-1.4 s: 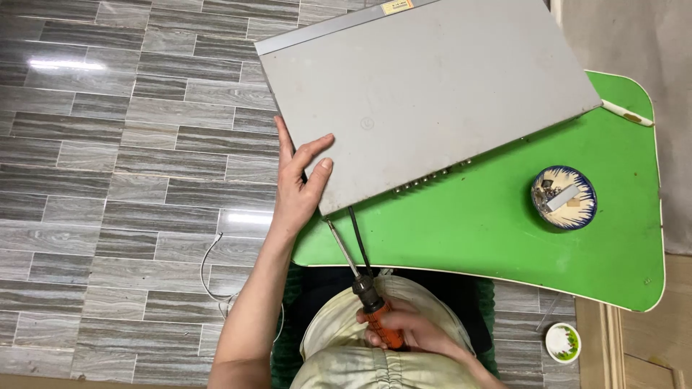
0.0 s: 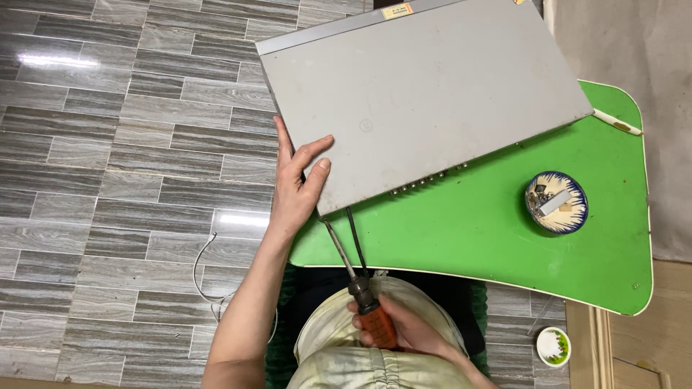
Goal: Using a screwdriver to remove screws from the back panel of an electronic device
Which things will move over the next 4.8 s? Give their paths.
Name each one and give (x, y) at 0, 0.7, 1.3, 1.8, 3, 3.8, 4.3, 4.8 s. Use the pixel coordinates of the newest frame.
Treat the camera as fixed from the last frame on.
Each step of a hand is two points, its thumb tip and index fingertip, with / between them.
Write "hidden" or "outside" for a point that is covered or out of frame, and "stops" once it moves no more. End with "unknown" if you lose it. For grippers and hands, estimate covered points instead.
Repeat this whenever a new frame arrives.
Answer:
left hand: (326, 163)/(330, 141) (325, 163)/(330, 141) (324, 163)/(329, 141) (324, 163)/(329, 141) (324, 162)/(329, 141) (324, 162)/(329, 141) (324, 185)/(331, 159) (325, 194)/(331, 165)
right hand: (382, 294)/(351, 309) (383, 289)/(356, 313) (385, 287)/(352, 303) (382, 287)/(357, 310) (382, 289)/(360, 297) (384, 287)/(362, 302) (380, 297)/(360, 297) (374, 302)/(356, 295)

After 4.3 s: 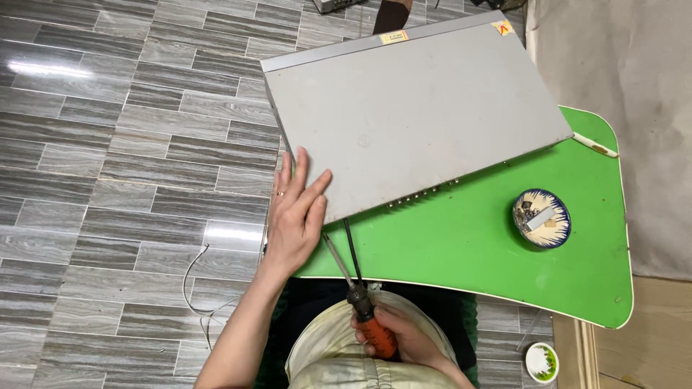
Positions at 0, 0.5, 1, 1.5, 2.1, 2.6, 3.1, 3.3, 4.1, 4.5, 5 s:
orange-handled screwdriver: (360, 298) (359, 299) (357, 299) (361, 299) (364, 296) (560, 287) (599, 111) (593, 110) (598, 145) (537, 207) (589, 176)
grey DVD player: (413, 115) (413, 115) (413, 115) (413, 115) (413, 115) (413, 115) (420, 111) (416, 110) (405, 114) (438, 122) (438, 122)
small grey rectangular piece: (541, 218) (541, 218) (541, 218) (541, 218) (541, 218) (541, 218) (541, 218) (541, 218) (541, 218) (534, 224) (572, 194)
left hand: (324, 198)/(331, 173) (325, 206)/(331, 179) (318, 206)/(331, 181) (320, 208)/(332, 183) (321, 209)/(333, 185) (321, 203)/(326, 189) (327, 192)/(302, 153) (325, 190)/(301, 150) (304, 192)/(285, 146) (322, 211)/(322, 190) (514, 223)/(519, 221)
right hand: (375, 310)/(355, 310) (369, 314)/(351, 308) (372, 299)/(344, 315) (373, 302)/(354, 312) (369, 306)/(357, 317) (527, 301)/(539, 288) (576, 119)/(578, 117) (561, 126)/(570, 124) (578, 176)/(606, 173) (552, 230)/(553, 214) (572, 212)/(583, 195)

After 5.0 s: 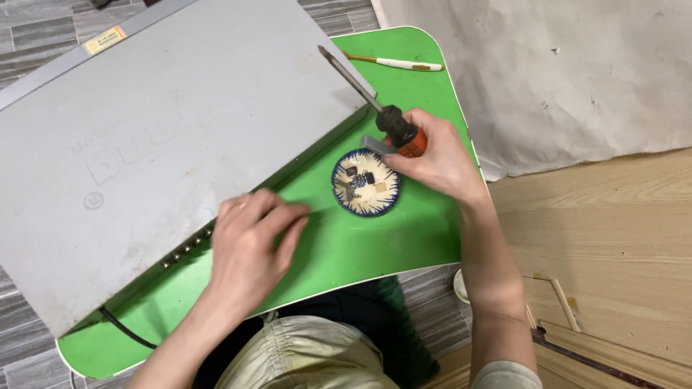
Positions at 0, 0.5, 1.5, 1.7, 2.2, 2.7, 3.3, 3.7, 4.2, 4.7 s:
orange-handled screwdriver: (387, 117) (377, 127) (395, 218) (388, 274) (359, 283) (349, 289) (349, 292) (342, 292) (320, 297) (271, 313)
small grey rectangular piece: (377, 145) (369, 154) (355, 180) stops
small metal screw: hidden hidden hidden (272, 264) (271, 266) (262, 271) (257, 280) (264, 266) (246, 253) (198, 248)
left hand: (303, 218)/(306, 214) (355, 182)/(358, 182) (290, 260)/(292, 252) (269, 273)/(274, 260) (251, 276)/(258, 259) (251, 278)/(259, 263) (249, 284)/(257, 272) (248, 284)/(252, 262) (148, 291)/(125, 283) (150, 255)/(150, 240)
right hand: (387, 164)/(391, 141) (376, 171)/(382, 144) (401, 247)/(401, 204) (407, 301)/(406, 263) (374, 308)/(378, 277) (363, 312)/(370, 282) (364, 316)/(367, 285) (356, 317)/(354, 286) (337, 322)/(334, 292) (282, 338)/(278, 321)

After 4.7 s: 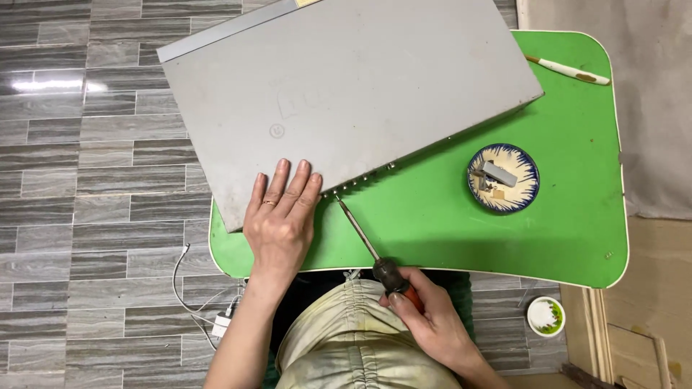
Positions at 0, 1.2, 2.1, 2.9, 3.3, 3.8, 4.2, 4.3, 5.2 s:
orange-handled screwdriver: (385, 271) (379, 263) (376, 265) (375, 269) (383, 266) (385, 265) (384, 265) (384, 265) (393, 256)
left hand: (313, 189)/(320, 175) (313, 190)/(320, 175) (309, 190)/(319, 174) (309, 190)/(320, 175) (310, 191)/(322, 176) (357, 238)/(361, 223) (371, 249)/(375, 244) (372, 247)/(375, 243) (298, 203)/(317, 186)
right hand: (394, 296)/(388, 281) (385, 290)/(380, 277) (383, 290)/(377, 283) (392, 288)/(366, 283) (406, 270)/(374, 287) (410, 264)/(376, 280) (384, 319)/(390, 276) (383, 320)/(403, 274) (409, 287)/(417, 259)

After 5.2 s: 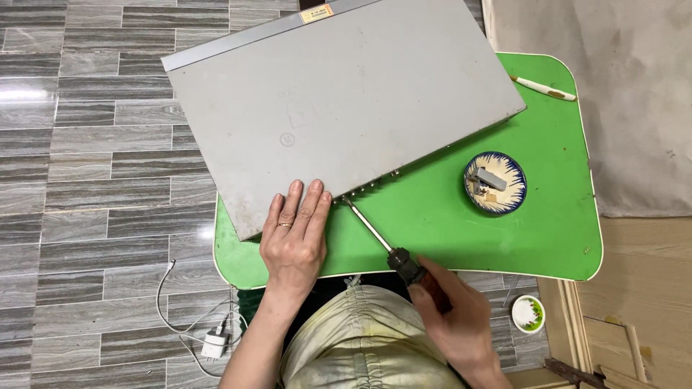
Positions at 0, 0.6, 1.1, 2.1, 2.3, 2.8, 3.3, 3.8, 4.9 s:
right hand: (418, 289)/(422, 262) (415, 290)/(425, 265) (411, 291)/(424, 255) (412, 291)/(411, 275) (404, 301)/(416, 273) (404, 307)/(423, 274) (422, 276)/(410, 260) (423, 277)/(400, 274) (402, 296)/(410, 274)

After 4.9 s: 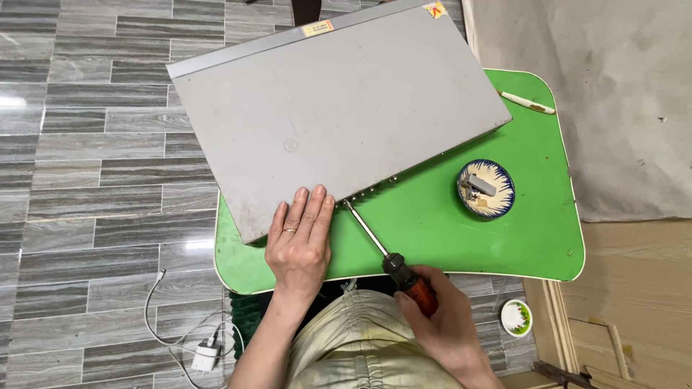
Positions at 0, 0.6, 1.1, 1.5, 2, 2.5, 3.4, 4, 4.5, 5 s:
right hand: (401, 296)/(408, 275) (385, 305)/(399, 273) (416, 283)/(385, 284) (401, 299)/(412, 272) (408, 284)/(405, 277) (422, 280)/(392, 290) (395, 306)/(406, 276) (400, 304)/(405, 276) (419, 283)/(389, 293) (420, 282)/(388, 290)

